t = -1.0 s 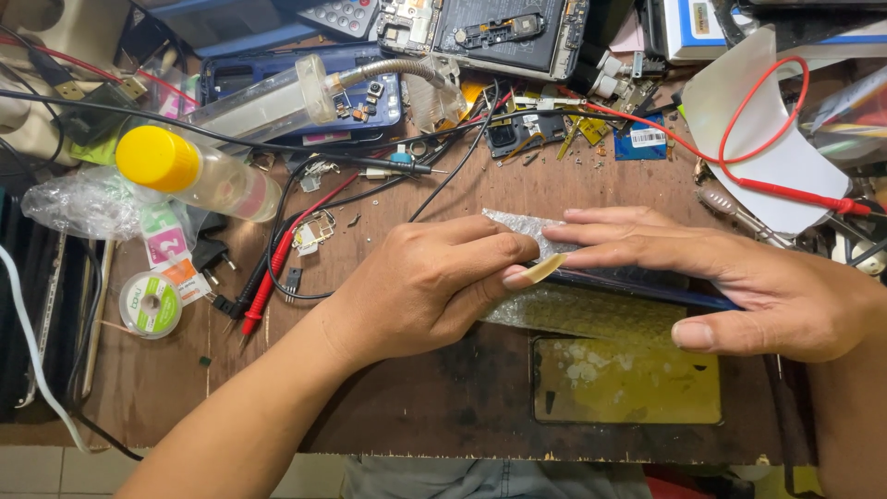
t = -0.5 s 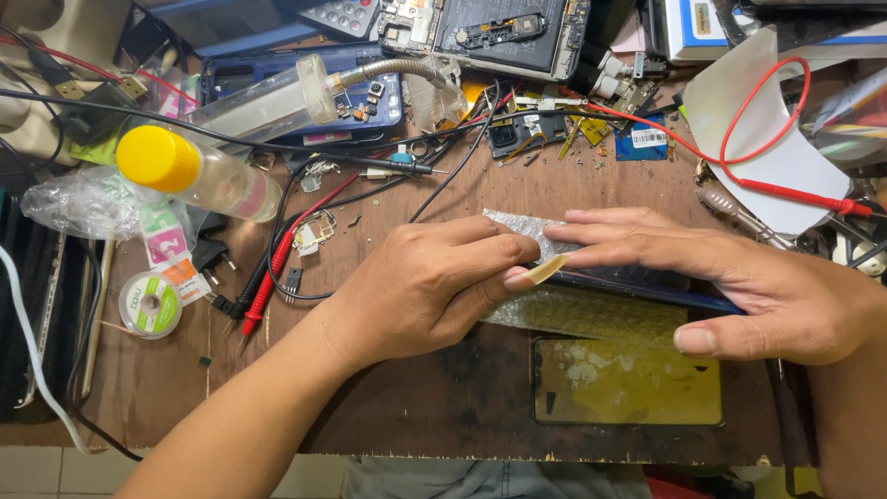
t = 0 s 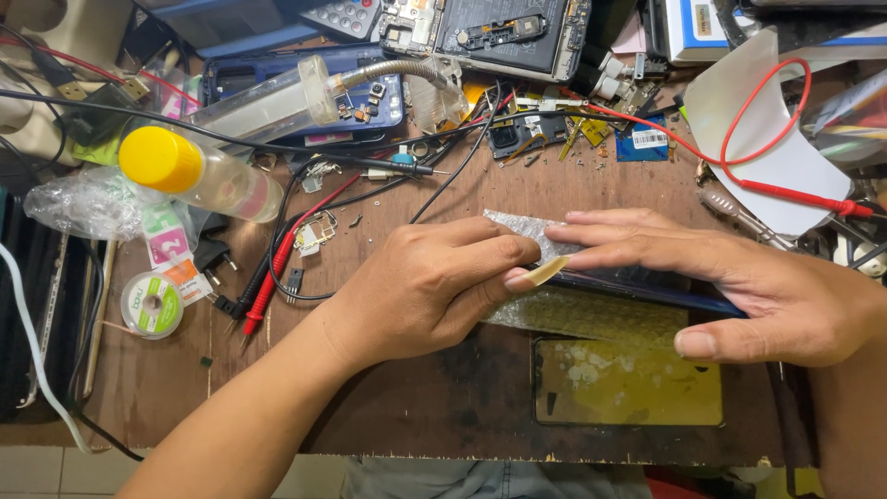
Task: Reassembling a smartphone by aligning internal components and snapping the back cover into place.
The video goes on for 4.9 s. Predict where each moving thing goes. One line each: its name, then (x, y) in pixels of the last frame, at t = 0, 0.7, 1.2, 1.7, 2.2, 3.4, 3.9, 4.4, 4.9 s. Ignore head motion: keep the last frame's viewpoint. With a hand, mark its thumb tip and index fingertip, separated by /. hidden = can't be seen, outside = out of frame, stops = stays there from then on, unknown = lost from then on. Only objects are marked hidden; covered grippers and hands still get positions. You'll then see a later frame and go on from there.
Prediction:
dark blue smartphone: (631, 286) (627, 279) (626, 277) (620, 277) stops
right hand: (682, 344)/(576, 266) (654, 293)/(643, 292) (671, 327)/(636, 309) (660, 314)/(622, 309) (654, 312)/(617, 304) (654, 311)/(620, 305) (661, 313)/(621, 302) stops

